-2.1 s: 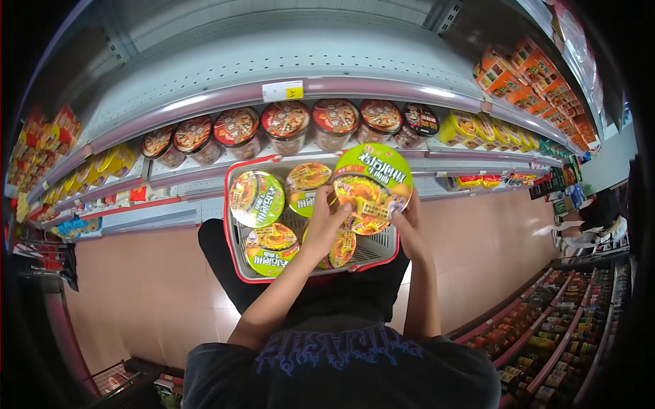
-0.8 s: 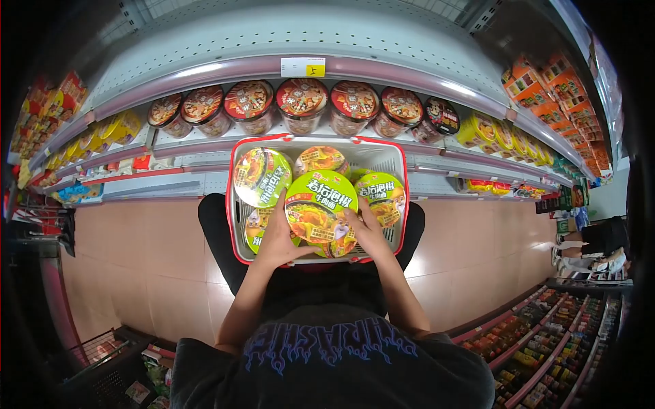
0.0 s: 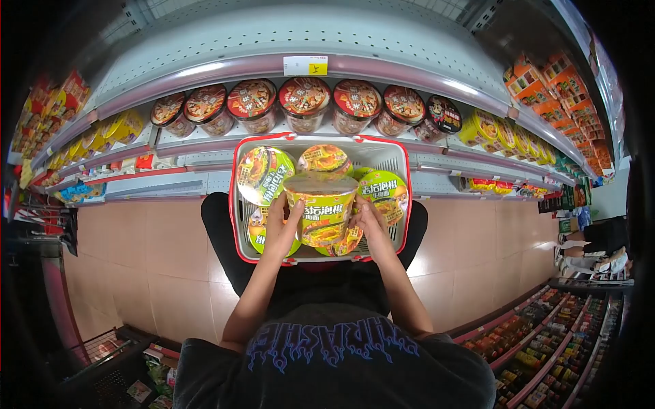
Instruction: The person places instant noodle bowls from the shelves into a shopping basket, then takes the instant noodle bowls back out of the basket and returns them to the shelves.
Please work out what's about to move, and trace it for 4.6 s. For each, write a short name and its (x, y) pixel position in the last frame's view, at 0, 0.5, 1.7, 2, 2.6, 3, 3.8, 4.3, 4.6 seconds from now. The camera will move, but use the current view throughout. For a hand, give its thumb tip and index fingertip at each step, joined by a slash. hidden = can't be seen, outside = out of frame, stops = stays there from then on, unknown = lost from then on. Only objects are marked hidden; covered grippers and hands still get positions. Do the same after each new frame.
green instant noodle bowl: (321, 210) (325, 198) (322, 197) (318, 193) (302, 189) (302, 188) (282, 190) (282, 205) (287, 207)
green instant noodle bowl: (383, 197) (383, 197) (382, 188) (380, 199) (374, 198) (371, 197) (373, 192) (356, 196) (362, 200)
left hand: (300, 202)/(295, 194) (307, 216)/(294, 187) (318, 232)/(297, 180) (319, 228)/(295, 178) (307, 224)/(277, 175) (308, 223)/(277, 174) (269, 203)/(246, 171) (256, 189)/(247, 170) (260, 191)/(255, 174)
right hand: (364, 205)/(355, 194) (358, 208)/(356, 192) (385, 190)/(396, 171) (389, 213)/(389, 174) (387, 183)/(388, 180) (389, 203)/(415, 200) (380, 195)/(409, 176) (368, 193)/(385, 164) (374, 196)/(385, 174)

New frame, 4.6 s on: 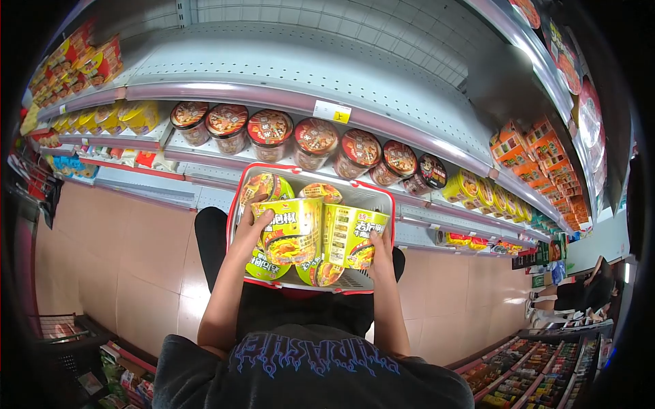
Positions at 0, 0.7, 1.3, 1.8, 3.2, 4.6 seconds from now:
green instant noodle bowl: (290, 230) (278, 226) (274, 225) (275, 229) (194, 226) (156, 41)
green instant noodle bowl: (353, 236) (363, 235) (369, 249) (365, 265) (285, 217) (224, 36)
left hand: (270, 211)/(265, 196) (233, 202)/(263, 198) (273, 213)/(303, 216) (287, 225)/(309, 226) (151, 228)/(175, 202) (150, 51)/(137, 39)
right hand: (366, 233)/(377, 216) (399, 235)/(370, 222) (369, 234)/(343, 223) (364, 248)/(335, 237) (290, 213)/(326, 179) (205, 35)/(242, 16)

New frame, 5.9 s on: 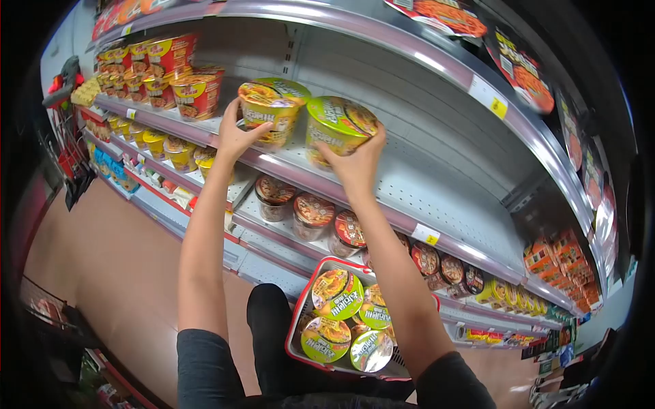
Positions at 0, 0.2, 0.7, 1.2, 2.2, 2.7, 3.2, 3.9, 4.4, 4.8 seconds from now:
green instant noodle bowl: (340, 130) (334, 129) (318, 139) stops
green instant noodle bowl: (337, 294) (337, 294) (337, 294) (340, 294) (345, 290) (333, 303) (335, 319) (335, 331) (329, 333) (328, 334)
green instant noodle bowl: (377, 306) (377, 306) (377, 306) (379, 306) (379, 305) (385, 308) (384, 329) (379, 337) (373, 339) (373, 338)
left hand: (269, 124)/(244, 97) (268, 126)/(248, 97) (319, 289)/(287, 268) (353, 324)/(337, 276) (359, 313)/(336, 269) (345, 323)/(322, 271) (351, 313)/(331, 296) (344, 335)/(320, 291) (341, 342)/(313, 315) (344, 346)/(317, 314)
right hand: (321, 144)/(378, 120) (322, 149)/(381, 120) (406, 309)/(450, 302) (366, 330)/(405, 304) (372, 325)/(406, 300) (406, 317)/(412, 304) (410, 317)/(408, 314) (393, 337)/(413, 316) (388, 337)/(406, 322) (386, 337)/(407, 318)

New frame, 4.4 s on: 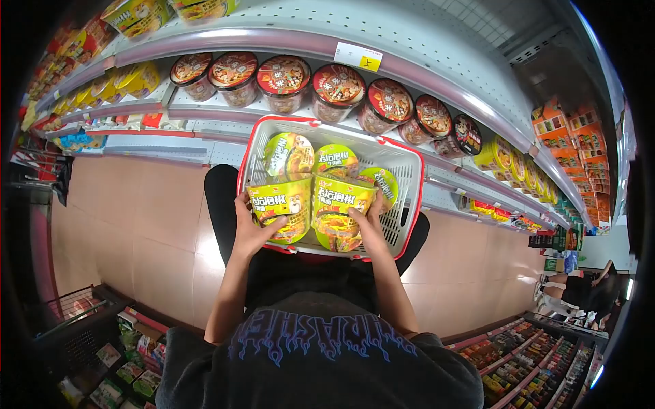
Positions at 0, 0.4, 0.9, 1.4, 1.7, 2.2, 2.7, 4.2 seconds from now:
green instant noodle bowl: (280, 209) (279, 209) (277, 204) (272, 203) (273, 201) (231, 93) outside outside
green instant noodle bowl: (341, 210) (341, 208) (349, 205) (361, 212) (372, 210) (418, 143) (441, 16) outside
left hand: (285, 219)/(250, 191) (288, 224)/(255, 188) (249, 212)/(266, 201) (233, 210)/(275, 191) (233, 219)/(265, 192) (228, 144)/(209, 96) (294, 1)/outside (305, 11)/outside
right hand: (348, 208)/(376, 186) (347, 208)/(377, 181) (375, 211)/(353, 200) (378, 206)/(343, 196) (392, 207)/(358, 196) (467, 182)/(433, 141) (445, 47)/(460, 25) (404, 33)/(442, 1)

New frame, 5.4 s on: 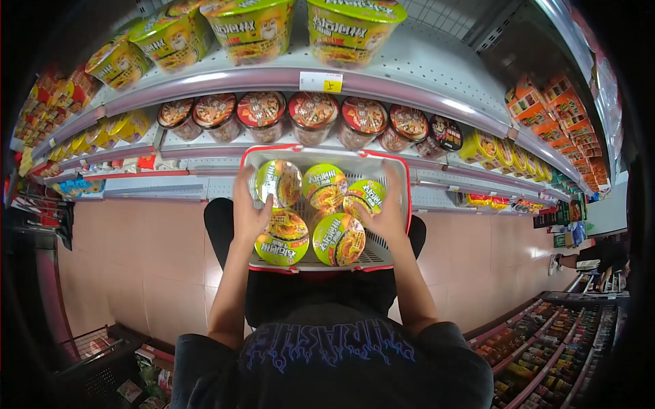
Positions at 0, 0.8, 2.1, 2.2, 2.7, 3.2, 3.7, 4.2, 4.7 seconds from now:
green instant noodle bowl: (281, 237) (287, 233) (288, 217) (289, 215) (292, 216) (294, 216) (287, 214) (284, 218) (274, 223)
green instant noodle bowl: (339, 239) (340, 231) (339, 217) (341, 216) (351, 215) (359, 216) (355, 221) stops
left hand: (267, 194)/(250, 168) (273, 253)/(267, 208) (287, 224)/(270, 208) (284, 224)/(270, 211) (284, 224)/(279, 212) (268, 222)/(290, 214) (259, 225)/(280, 212) (245, 229)/(281, 213) (269, 223)/(302, 219)
right hand: (360, 204)/(387, 165) (345, 258)/(351, 210) (345, 223)/(362, 209) (350, 223)/(361, 211) (373, 223)/(355, 213) (383, 227)/(358, 213) (386, 229)/(361, 216) (385, 227)/(359, 216) (389, 226)/(354, 214)

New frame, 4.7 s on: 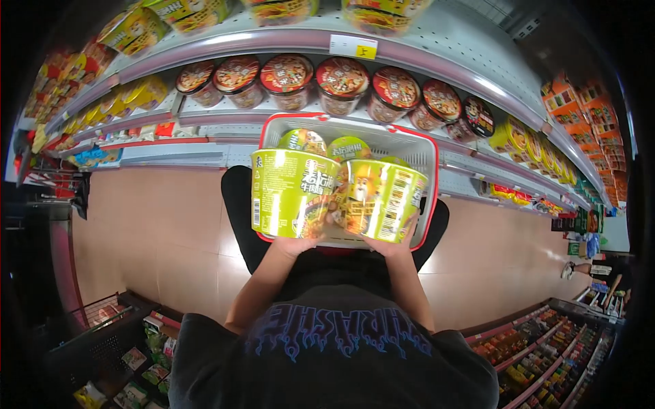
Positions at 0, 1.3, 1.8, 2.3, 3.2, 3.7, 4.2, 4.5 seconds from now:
green instant noodle bowl: (294, 194) (287, 208) (287, 208) (286, 205) (310, 183) (330, 176) (467, 92) (516, 31)
green instant noodle bowl: (382, 200) (399, 216) (401, 215) (399, 212) (393, 200) (391, 198) (506, 143) (553, 87)
left hand: (288, 193)/(325, 192) (307, 202)/(334, 195) (307, 201)/(335, 195) (304, 199)/(332, 193) (286, 192)/(298, 178) (330, 204)/(297, 158) (458, 155)/(410, 45) (520, 74)/outside
right hand: (414, 208)/(379, 191) (388, 218)/(364, 206) (389, 217)/(360, 199) (389, 214)/(361, 197) (418, 206)/(399, 195) (396, 212)/(411, 192) (506, 182)/(510, 150) (551, 105)/(562, 95)

